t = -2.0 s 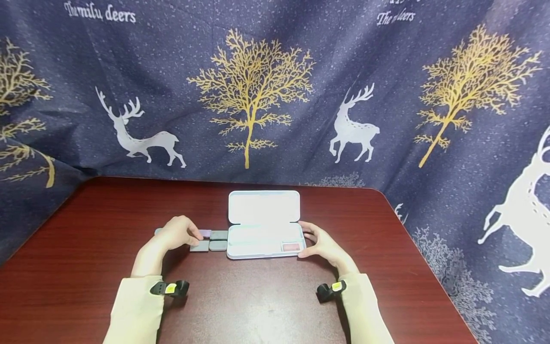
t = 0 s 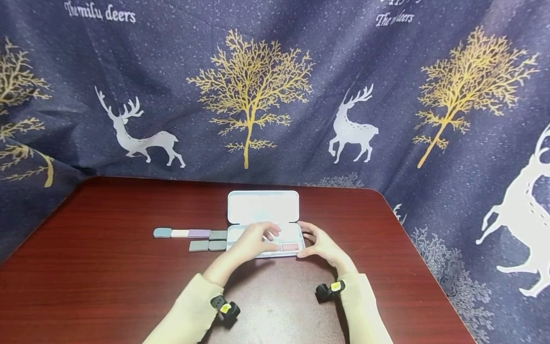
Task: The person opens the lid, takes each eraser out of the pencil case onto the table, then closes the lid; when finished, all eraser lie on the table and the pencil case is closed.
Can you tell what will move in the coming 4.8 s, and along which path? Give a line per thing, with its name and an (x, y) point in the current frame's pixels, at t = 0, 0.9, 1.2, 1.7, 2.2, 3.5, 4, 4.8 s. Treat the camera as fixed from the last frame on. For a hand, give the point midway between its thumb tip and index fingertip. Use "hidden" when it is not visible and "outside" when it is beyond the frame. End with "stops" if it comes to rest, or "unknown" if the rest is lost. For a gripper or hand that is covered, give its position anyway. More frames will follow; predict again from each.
pink eraser: (290, 247) (291, 246) (291, 247) (291, 247) (292, 247) (293, 247) (291, 245) (256, 239)
left hand: (279, 240) (295, 250) (294, 252) (295, 251) (297, 245) (296, 247) (297, 243) (262, 236)

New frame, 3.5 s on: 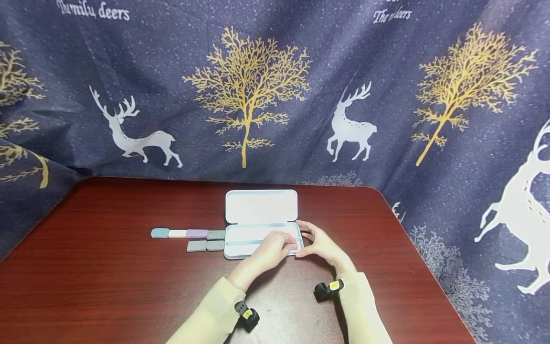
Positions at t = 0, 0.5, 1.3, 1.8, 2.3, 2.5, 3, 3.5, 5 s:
pink eraser: (291, 247) (289, 244) (254, 238) (221, 234) (191, 238) (181, 239) (175, 247) stops
left hand: (295, 246) (295, 242) (260, 235) (227, 231) (195, 235) (185, 238) (179, 245) (180, 245) (182, 239)

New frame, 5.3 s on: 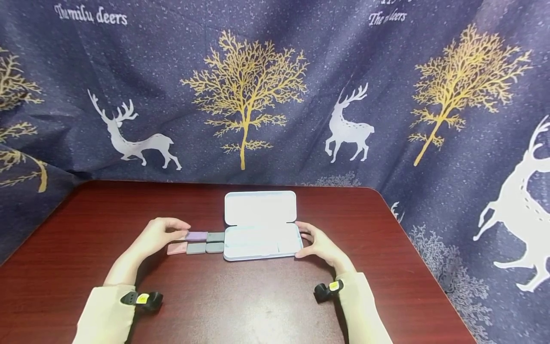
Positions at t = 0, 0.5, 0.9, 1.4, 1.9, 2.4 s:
left hand: (186, 232) (205, 215) (218, 200) (226, 199) stops

